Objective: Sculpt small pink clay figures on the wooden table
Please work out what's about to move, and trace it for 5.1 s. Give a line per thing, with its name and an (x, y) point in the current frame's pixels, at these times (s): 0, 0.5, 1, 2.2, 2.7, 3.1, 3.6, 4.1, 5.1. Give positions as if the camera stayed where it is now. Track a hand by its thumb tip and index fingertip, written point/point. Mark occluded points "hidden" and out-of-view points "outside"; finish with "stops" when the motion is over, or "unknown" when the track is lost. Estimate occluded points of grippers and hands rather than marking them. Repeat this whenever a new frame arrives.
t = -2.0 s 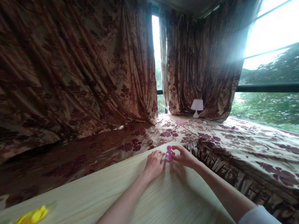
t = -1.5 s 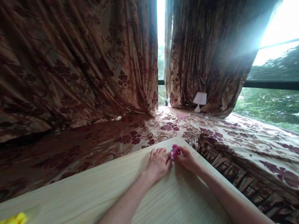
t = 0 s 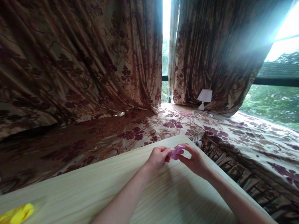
small pink clay figure: (177, 153) (177, 152) (180, 149) (180, 159) (182, 159) (176, 150) (174, 149) (176, 149) (176, 154)
left hand: (173, 148)/(172, 155) (174, 148)/(172, 156) (174, 150)/(173, 158) (180, 159)/(178, 153) (181, 160)/(181, 155) (174, 152)/(173, 147) (174, 151)/(174, 148) (174, 152)/(173, 149) (178, 152)/(179, 150)
right hand: (178, 155)/(176, 152) (179, 154)/(177, 152) (180, 152)/(179, 147) (183, 152)/(182, 159) (182, 155)/(183, 162) (184, 150)/(180, 156) (180, 153)/(181, 161) (183, 152)/(180, 152) (179, 155)/(176, 153)

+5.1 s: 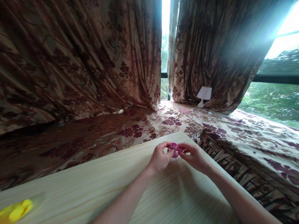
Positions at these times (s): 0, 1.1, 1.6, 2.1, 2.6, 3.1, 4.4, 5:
small pink clay figure: (174, 150) (179, 146) (180, 148) (180, 147) (179, 147) (179, 148) (178, 149) (176, 148)
left hand: (176, 148)/(177, 147) (181, 147)/(185, 145) (177, 149)/(178, 145) (176, 151)/(177, 151) (176, 151)/(177, 151) (176, 151)/(177, 151) (174, 155)/(176, 153) (178, 157)/(177, 156)
right hand: (178, 152)/(175, 149) (184, 150)/(180, 146) (184, 153)/(181, 146) (183, 153)/(181, 149) (181, 151)/(182, 151) (184, 151)/(183, 151) (181, 151)/(181, 151) (179, 151)/(179, 150)

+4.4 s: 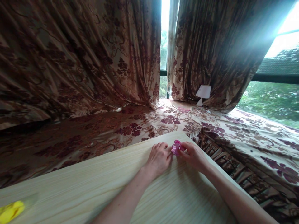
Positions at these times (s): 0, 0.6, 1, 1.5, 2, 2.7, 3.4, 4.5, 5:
left hand: (172, 154)/(174, 152) (176, 157)/(175, 155) (177, 159)/(175, 150) (178, 159)/(175, 151) (176, 162)/(175, 154) (178, 162)/(178, 155) (178, 162)/(178, 154) outside unknown
right hand: (179, 150)/(180, 151) (178, 150)/(177, 150) (178, 150)/(177, 150) (177, 150)/(177, 150) (181, 153)/(180, 146) (183, 151)/(181, 148) (183, 151)/(181, 145) outside/(205, 222) outside

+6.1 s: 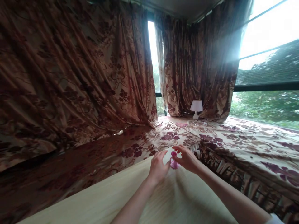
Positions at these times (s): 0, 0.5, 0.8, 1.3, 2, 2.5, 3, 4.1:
left hand: (169, 161)/(169, 151) (170, 156)/(172, 150) (171, 155)/(171, 149) (172, 158)/(173, 151) stops
right hand: (174, 157)/(172, 149) (173, 154)/(171, 151) (173, 155)/(172, 151) (178, 159)/(174, 156) (177, 159)/(175, 159) stops

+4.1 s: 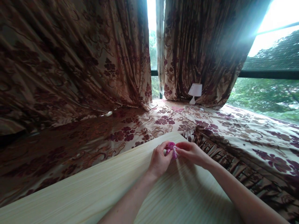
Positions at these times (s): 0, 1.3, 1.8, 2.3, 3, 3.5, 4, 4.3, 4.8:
left hand: (172, 151)/(174, 144) (173, 151)/(174, 143) (170, 152)/(169, 141) (170, 154)/(170, 141) (169, 155)/(171, 140) (162, 153)/(163, 140) (172, 171)/(175, 169) (174, 174)/(176, 167) (178, 178)/(179, 166)

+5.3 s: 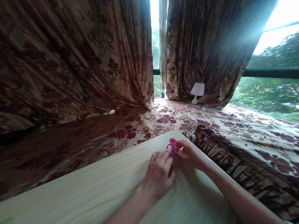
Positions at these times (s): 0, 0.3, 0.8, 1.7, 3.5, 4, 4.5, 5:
left hand: (173, 168)/(176, 163) (174, 169)/(176, 159) (175, 169)/(176, 157) (177, 169)/(176, 153) (175, 144)/(175, 139) (177, 146)/(177, 142) (175, 147)/(176, 141) (173, 148)/(174, 140)
right hand: (176, 151)/(173, 146) (177, 151)/(174, 147) (180, 151)/(177, 151) (177, 150)/(174, 149) (178, 149)/(176, 149) (181, 148)/(178, 146) (181, 150)/(179, 147) (180, 150)/(179, 148)

